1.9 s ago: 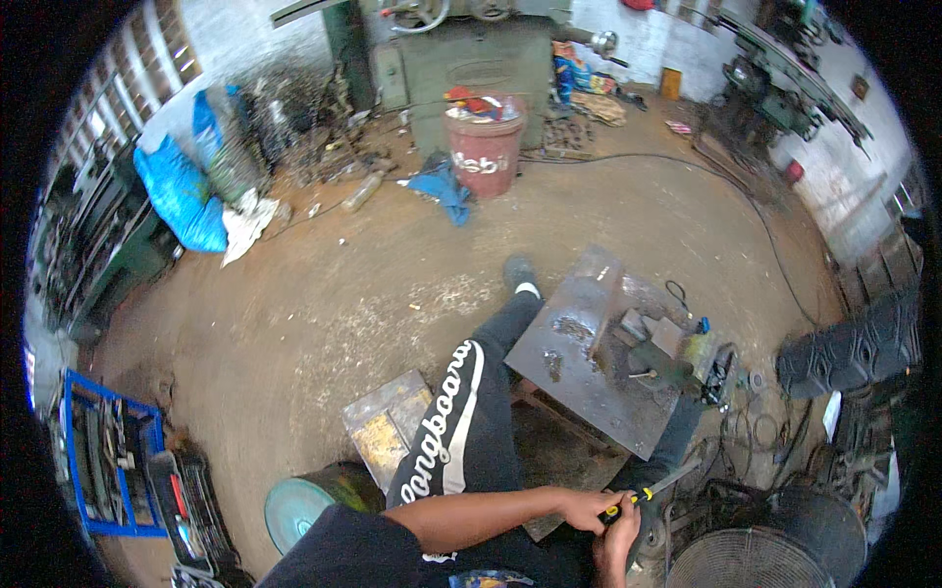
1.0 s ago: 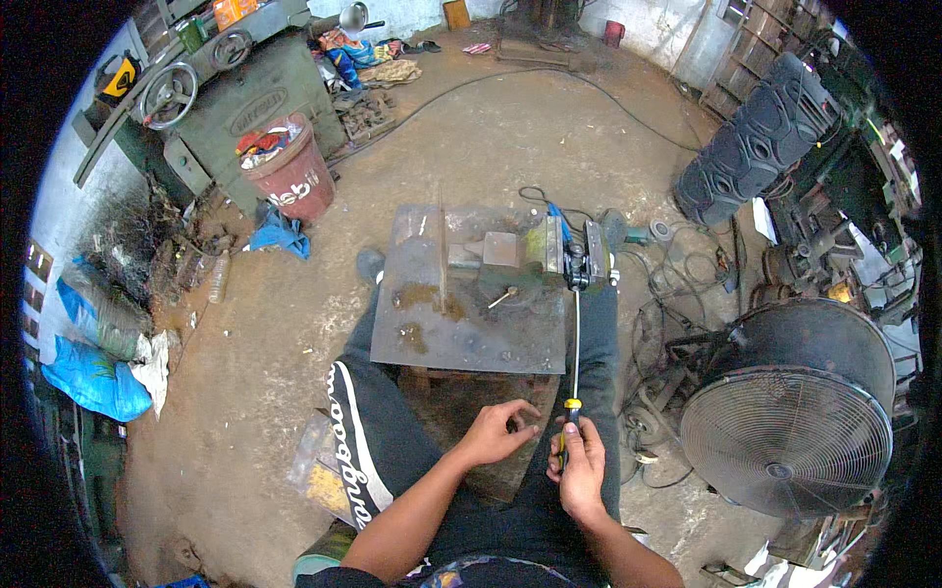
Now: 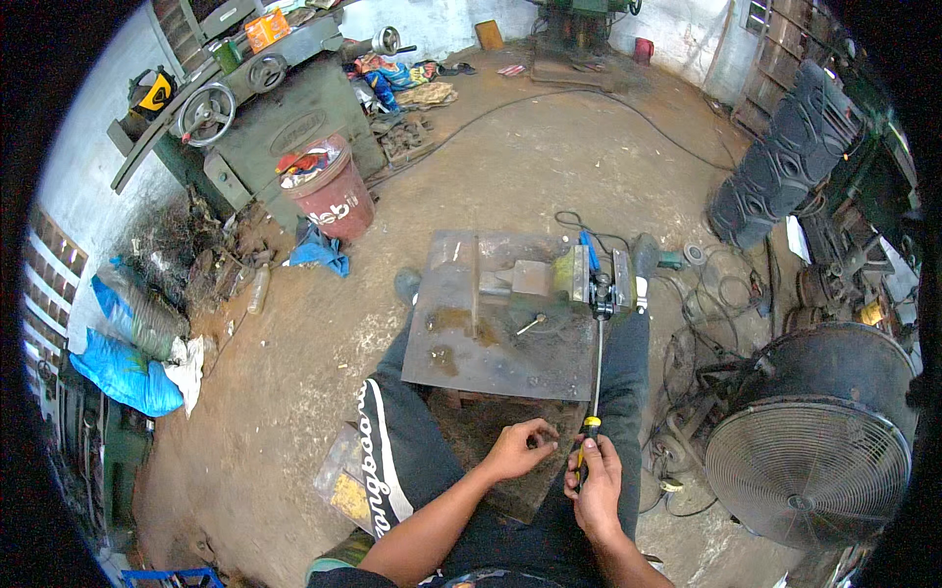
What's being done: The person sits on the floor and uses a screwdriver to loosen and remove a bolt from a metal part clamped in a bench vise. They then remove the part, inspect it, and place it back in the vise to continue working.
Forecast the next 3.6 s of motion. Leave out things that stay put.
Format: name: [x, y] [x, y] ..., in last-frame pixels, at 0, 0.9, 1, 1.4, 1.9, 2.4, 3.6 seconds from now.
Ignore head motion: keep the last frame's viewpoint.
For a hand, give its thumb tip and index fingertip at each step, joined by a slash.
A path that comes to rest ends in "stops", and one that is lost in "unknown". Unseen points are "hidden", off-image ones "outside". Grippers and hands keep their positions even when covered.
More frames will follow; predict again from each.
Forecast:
metal file with yellow and black handle: [595, 404] [590, 404] [592, 404] [583, 409] [578, 412] [575, 433] [598, 430]
left hand: [555, 446]/[553, 434] [554, 455]/[553, 440] [555, 456]/[554, 441] [545, 444]/[545, 431] [599, 390]/[600, 377] [637, 396]/[637, 380] [649, 408]/[634, 389]
right hand: [590, 440]/[580, 441] [582, 442]/[574, 442] [582, 443]/[574, 442] [572, 445]/[566, 446] [567, 447]/[564, 452] [562, 434]/[561, 427] [584, 433]/[583, 436]

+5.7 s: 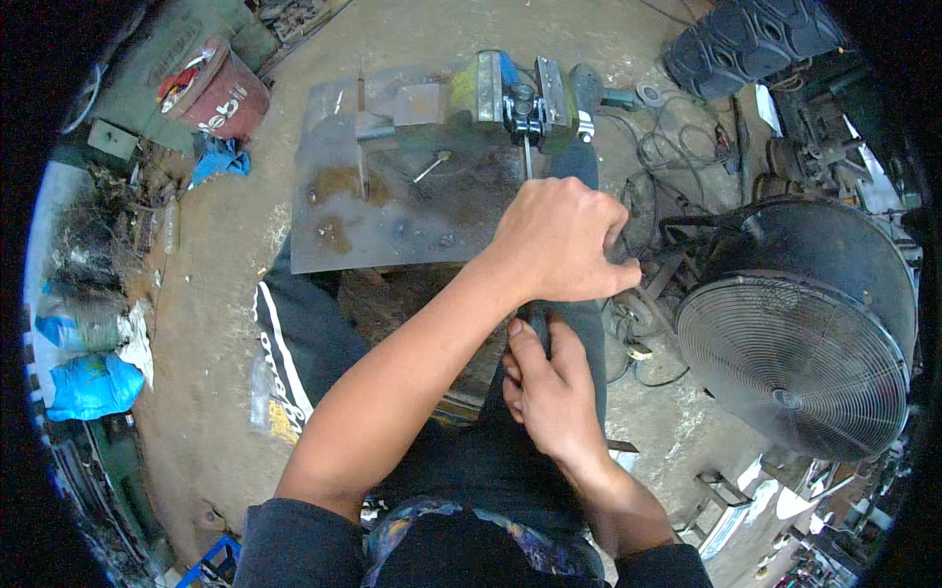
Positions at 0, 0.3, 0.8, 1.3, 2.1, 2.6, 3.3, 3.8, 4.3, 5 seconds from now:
metal file with yellow and black handle: [537, 312] [535, 300] [533, 301] [543, 301] [353, 300] [359, 260] [381, 260] [387, 260] [453, 281] [524, 267]
blue shaft with black universal joint: [512, 79] [512, 79] [512, 79] [512, 79] [512, 79] [532, 70] [591, 23] [549, 11] [534, 8] [534, 8]
left hand: [617, 263]/[584, 244] [615, 256]/[581, 237] [617, 261]/[587, 237] [618, 253]/[586, 234] [333, 254]/[369, 290] [352, 237]/[379, 276] [380, 240]/[396, 275] [388, 243]/[399, 275] [457, 254]/[465, 293] [531, 179]/[533, 213]
right hand: [512, 318]/[515, 325] [514, 313]/[516, 320] [517, 320]/[517, 333] [517, 306]/[519, 317] [494, 104]/[514, 128] [492, 55]/[536, 72] outside/[584, 9] [516, 16]/[540, 23] [482, 312]/[480, 308] [516, 313]/[503, 332]

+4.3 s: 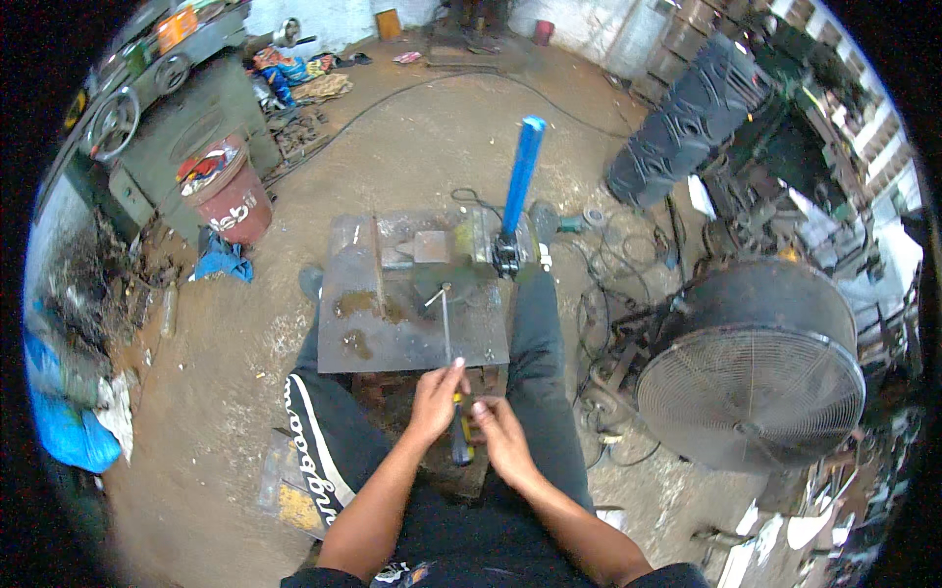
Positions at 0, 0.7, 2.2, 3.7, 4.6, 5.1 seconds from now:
metal file with yellow and black handle: [455, 382] [510, 365] [507, 385] [529, 404] [524, 389] [515, 356]
blue shaft with black universal joint: [520, 185] [520, 185] [520, 185] [523, 175] [510, 169] [505, 194]
left hand: [458, 360]/[464, 392] [511, 302]/[513, 326] [505, 336]/[505, 364] [529, 199]/[514, 170] [522, 204]/[497, 179] [506, 297]/[523, 313]
right hand: [480, 403]/[476, 403] [508, 397]/[499, 415] [504, 407]/[497, 426] [533, 431]/[528, 452] [528, 426]/[523, 444] [520, 389]/[508, 414]

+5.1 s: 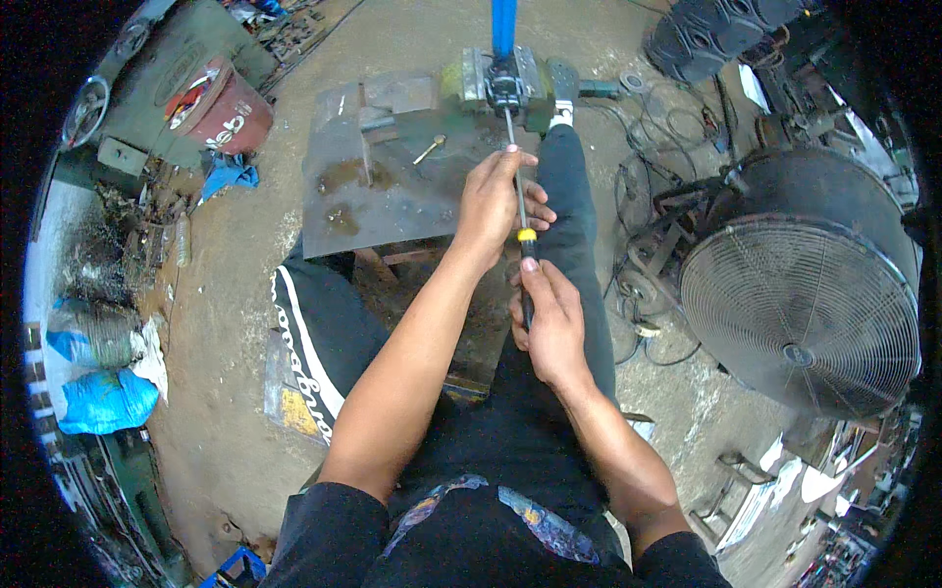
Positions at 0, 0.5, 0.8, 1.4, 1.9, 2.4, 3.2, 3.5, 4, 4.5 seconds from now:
metal file with yellow and black handle: [523, 218] [529, 234] [529, 237] [525, 204] [527, 217] [526, 212] [521, 196] [521, 201] [530, 234] [532, 233]
left hand: [508, 143]/[535, 167] [510, 150]/[526, 189] [509, 164]/[528, 204] [558, 255]/[553, 224] [566, 274]/[555, 249] [558, 267]/[547, 245] [561, 267]/[546, 249] [561, 267]/[541, 254] [541, 37]/[516, 11] [523, 26]/[513, 37]
right hand: [528, 260]/[515, 292] [531, 264]/[510, 296] [529, 276]/[511, 306] [534, 315]/[520, 344] [538, 327]/[527, 360] [538, 323]/[523, 359] [528, 292]/[516, 329] [542, 303]/[523, 339] [533, 310]/[520, 339] [540, 302]/[532, 333]

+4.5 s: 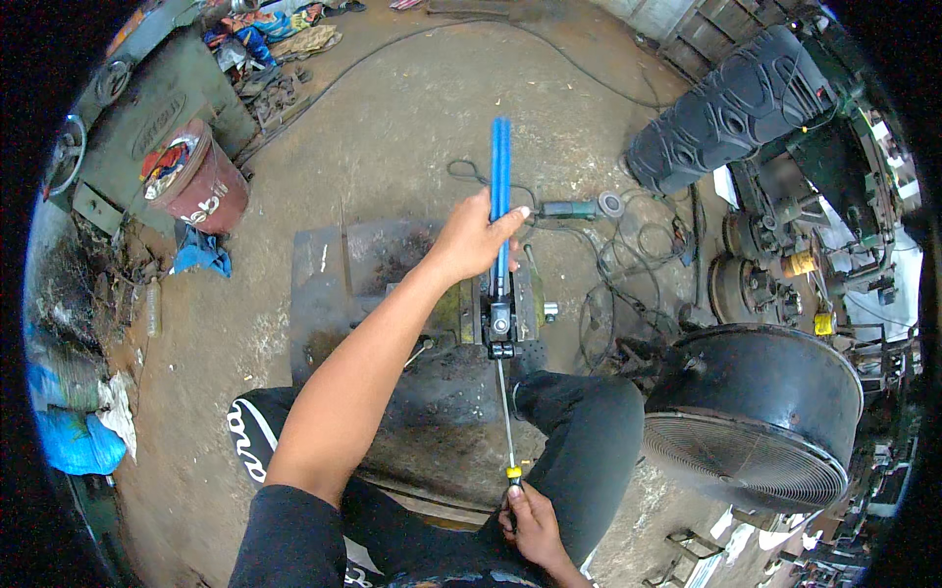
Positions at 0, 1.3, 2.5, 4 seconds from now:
metal file with yellow and black handle: [511, 453] hidden [412, 522] [397, 461]
blue shaft with black universal joint: [500, 220] hidden [478, 262] [478, 262]
steel vise handle: [548, 301] [548, 301] [548, 301] [535, 285]
left hand: [524, 215]/[511, 221] [445, 185]/[431, 178] [381, 392]/[372, 363] [417, 431]/[418, 406]
right hand: [511, 488]/[504, 506] [464, 414]/[449, 453] [426, 445]/[442, 436] [522, 255]/[518, 265]

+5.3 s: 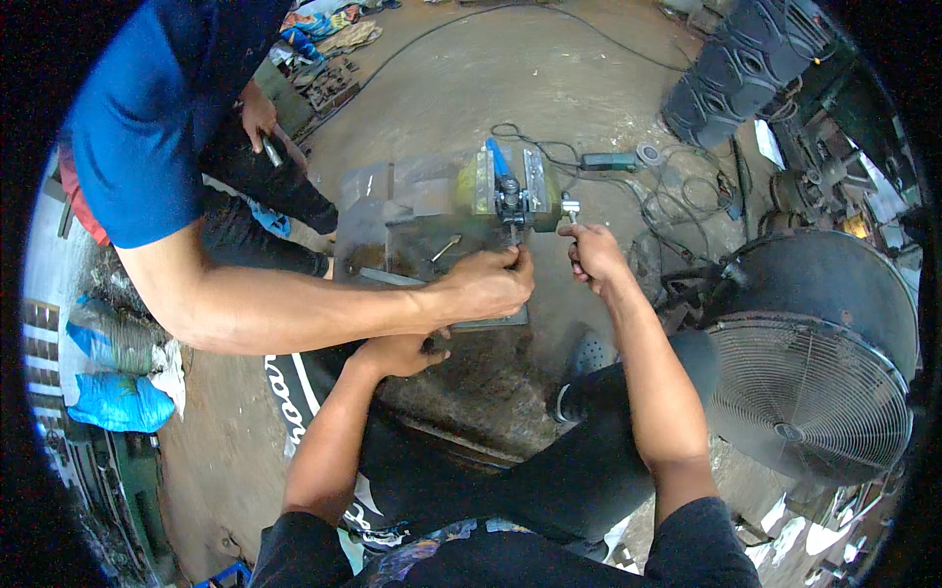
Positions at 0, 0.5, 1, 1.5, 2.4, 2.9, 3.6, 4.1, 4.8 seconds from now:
steel vise handle: [573, 228] [564, 229] [560, 231] [565, 232] [570, 232] [577, 231] [578, 230] [586, 230] [594, 230]
left hand: [450, 359]/[448, 336] [451, 363]/[448, 338] [450, 364]/[449, 340] [447, 367]/[444, 345] [446, 368]/[444, 345] [428, 364]/[429, 339] [422, 366]/[421, 344] [414, 371]/[412, 351] [430, 368]/[431, 346]
right hand: [570, 231]/[560, 233] [578, 229]/[567, 233] [585, 230]/[572, 235] [582, 238]/[569, 244] [563, 240]/[574, 253] [555, 247]/[575, 233] [556, 240]/[563, 236] [546, 241]/[551, 237] [541, 248]/[550, 249]

